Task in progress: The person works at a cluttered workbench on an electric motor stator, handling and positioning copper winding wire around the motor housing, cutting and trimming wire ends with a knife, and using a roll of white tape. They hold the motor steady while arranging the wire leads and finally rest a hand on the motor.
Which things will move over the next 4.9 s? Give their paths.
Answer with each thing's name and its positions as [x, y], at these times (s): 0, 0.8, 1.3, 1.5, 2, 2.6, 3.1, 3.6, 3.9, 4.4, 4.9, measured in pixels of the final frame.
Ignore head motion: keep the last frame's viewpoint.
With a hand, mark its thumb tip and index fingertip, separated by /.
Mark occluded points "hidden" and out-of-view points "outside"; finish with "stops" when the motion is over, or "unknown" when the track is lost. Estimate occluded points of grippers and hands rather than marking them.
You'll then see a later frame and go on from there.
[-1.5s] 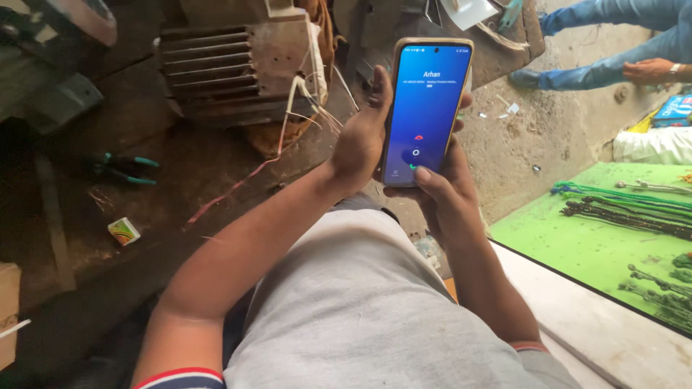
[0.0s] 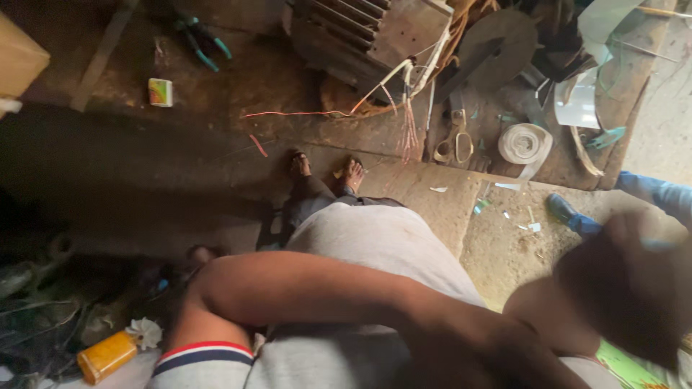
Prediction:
flat steel knife blade: [465, 69] [489, 83] [366, 138] [385, 122] hidden hidden [366, 133] [364, 121] [351, 146] [387, 109] [409, 79]
copper wire lead with white sleeve: [346, 112] [346, 112] [369, 107] [360, 107] [364, 111] [361, 111] [365, 105] [366, 106] [366, 107] [380, 98] [377, 82]
left hand: outside outside [331, 141]/[345, 125] [325, 143]/[334, 132] [335, 148]/[342, 143] [321, 142]/[336, 126] [335, 145]/[336, 142] [334, 142]/[339, 135] [344, 142]/[341, 139] [336, 146]/[346, 131] [381, 93]/[363, 91]

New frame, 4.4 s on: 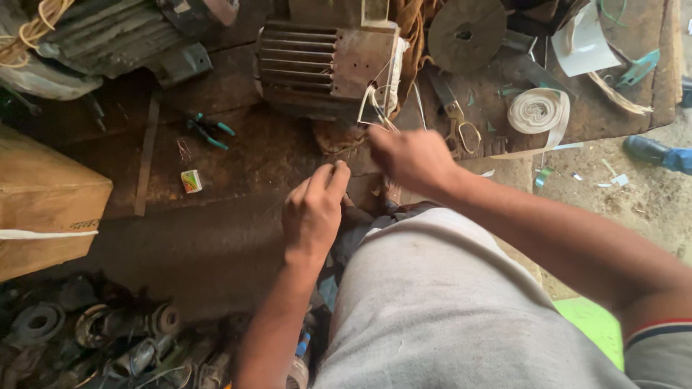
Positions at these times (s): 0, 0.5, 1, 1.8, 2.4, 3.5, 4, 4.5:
flat steel knife blade: [370, 131] [377, 99] [347, 153] [351, 126] hidden [460, 78] [440, 87] [440, 87]
copper wire lead with white sleeve: [358, 124] [356, 108] [348, 133] [342, 135] [345, 137] [336, 133] stops
left hand: [335, 180]/[338, 165] [364, 117]/[347, 121] [330, 180]/[337, 170] [316, 176]/[321, 168] [327, 191]/[331, 183] outside/[489, 372] unknown
right hand: [366, 162]/[371, 148] [387, 126]/[397, 119] [366, 164]/[369, 155] [348, 163]/[356, 153] [351, 169]/[362, 160] [458, 95]/[470, 85] unknown

